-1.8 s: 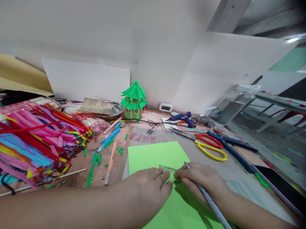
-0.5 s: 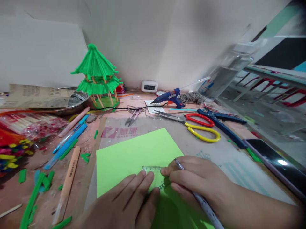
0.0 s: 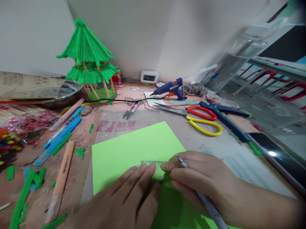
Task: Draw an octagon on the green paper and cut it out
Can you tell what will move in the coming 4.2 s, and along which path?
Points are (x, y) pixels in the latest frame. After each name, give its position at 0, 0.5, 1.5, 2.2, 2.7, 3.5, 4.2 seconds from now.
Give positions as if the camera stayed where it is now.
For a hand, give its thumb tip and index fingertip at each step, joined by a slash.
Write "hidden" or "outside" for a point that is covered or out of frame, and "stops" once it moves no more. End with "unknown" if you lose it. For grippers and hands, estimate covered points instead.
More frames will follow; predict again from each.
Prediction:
lavender-gray pen: (201, 194) (201, 192) hidden (179, 136) (176, 136) (179, 136) (180, 138)
left hand: (147, 201)/(157, 187) (145, 200)/(154, 187) (148, 206)/(157, 186) (134, 201)/(155, 188) (137, 215)/(152, 195) (141, 220)/(156, 189) (144, 212)/(157, 186)
right hand: (175, 177)/(174, 187) (172, 173)/(167, 173) unknown

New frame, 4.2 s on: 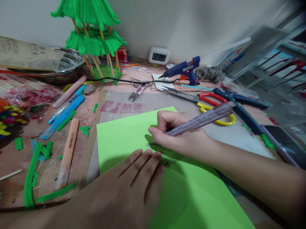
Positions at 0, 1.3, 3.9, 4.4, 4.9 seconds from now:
green paper sheet: (162, 169) (162, 169) (162, 169) (162, 169) (154, 165)
lavender-gray pen: (195, 122) (190, 106) (178, 122) (181, 125) (184, 127)
left hand: (149, 189)/(162, 168) (153, 201)/(164, 183) unknown
right hand: (149, 131)/(166, 137) (159, 117)/(179, 117) (169, 110)/(171, 101) unknown

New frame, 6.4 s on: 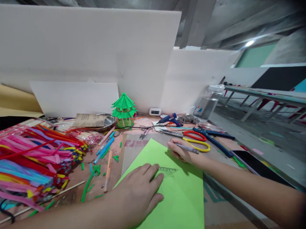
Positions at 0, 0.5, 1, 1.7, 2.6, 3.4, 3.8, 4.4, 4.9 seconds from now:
green paper sheet: (158, 191) (158, 191) (158, 191) (158, 191) (158, 191) (158, 191) (158, 191) (165, 179) (166, 180)
clear triangle ruler: (163, 172) (160, 170) (161, 164) (161, 170) (162, 173) (162, 173) (162, 173) (162, 173) (160, 172)
lavender-gray pen: (185, 148) (189, 158) (193, 168) (188, 169) hidden (188, 171) (186, 170) (187, 160) (189, 155)
left hand: (163, 198)/(164, 178) (157, 195)/(164, 184) (156, 191)/(161, 178) (159, 197)/(157, 176) (157, 186)/(153, 167) (155, 184)/(153, 167) (155, 186)/(152, 167) (156, 185)/(153, 167) (162, 198)/(149, 167)
right hand: (167, 143)/(174, 153) (168, 147)/(176, 155) (170, 153)/(174, 159) (172, 157)/(169, 157) unknown

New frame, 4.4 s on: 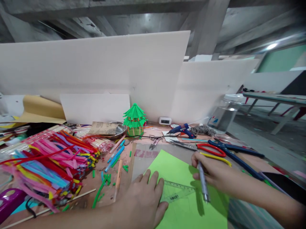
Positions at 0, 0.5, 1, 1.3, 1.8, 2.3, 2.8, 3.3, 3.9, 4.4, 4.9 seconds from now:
green paper sheet: (177, 198) (177, 199) (179, 201) (176, 205) stops
clear triangle ruler: (173, 191) (171, 189) (171, 190) (171, 192) (170, 192) (172, 188) (172, 187) stops
lavender-gray pen: (202, 178) (204, 172) (199, 170) (197, 172) (197, 166) (208, 208) (203, 208) (202, 201) (200, 199) (199, 197) (198, 196)
left hand: (167, 204)/(162, 181) (174, 221)/(159, 181) (165, 214)/(160, 194) (170, 225)/(169, 212) (162, 215)/(170, 202) (170, 212)/(172, 198) (164, 211)/(172, 206) (166, 212)/(172, 204) (165, 211)/(171, 204) (164, 208)/(171, 203) (170, 219)/(176, 195)
right hand: (198, 176)/(195, 170) (200, 166)/(198, 165) (195, 163)/(194, 161) (193, 165)/(194, 164) (190, 159)/(195, 160) (188, 202)/(188, 199) (185, 202)/(188, 202) (184, 193)/(187, 195) (184, 192)/(188, 194) (183, 190)/(186, 192) (184, 190)/(184, 191)

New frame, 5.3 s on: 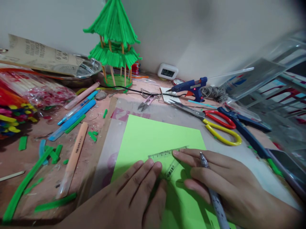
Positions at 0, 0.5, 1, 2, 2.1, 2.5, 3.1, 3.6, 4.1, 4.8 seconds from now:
left hand: (150, 201)/(161, 188) (150, 199)/(161, 187) (152, 197)/(162, 184) (151, 210)/(162, 187) (151, 212)/(163, 187) (154, 208)/(164, 184) (151, 204)/(163, 186) (150, 204)/(163, 186) (152, 209)/(164, 185) (153, 204)/(160, 179)
right hand: (188, 180)/(183, 173) (187, 178)/(185, 174) (188, 180)/(188, 179) (189, 179)/(187, 177) (188, 178)/(187, 177) (188, 178)/(185, 174) (188, 178)/(186, 176) stops

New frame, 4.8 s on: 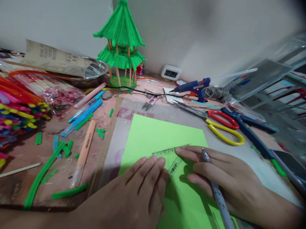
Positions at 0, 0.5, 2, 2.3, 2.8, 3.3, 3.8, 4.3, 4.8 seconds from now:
lavender-gray pen: (215, 189) (216, 189) (249, 148) (196, 129) (196, 134) (200, 134) (203, 131) (205, 130) (201, 117)
left hand: (158, 197)/(164, 175) (159, 197)/(164, 175) (158, 203)/(175, 178) (156, 201)/(173, 174) (152, 192)/(165, 173) (155, 192)/(164, 175) (156, 192)/(164, 176) (157, 190)/(165, 174) (157, 189)/(164, 173)
right hand: (191, 174)/(190, 174) (191, 173)/(191, 174) (183, 140)/(188, 153) (149, 140)/(170, 141) (146, 149)/(169, 146) (156, 137)/(173, 144) (167, 136)/(182, 143) (169, 136)/(185, 142) (169, 125)/(185, 129)

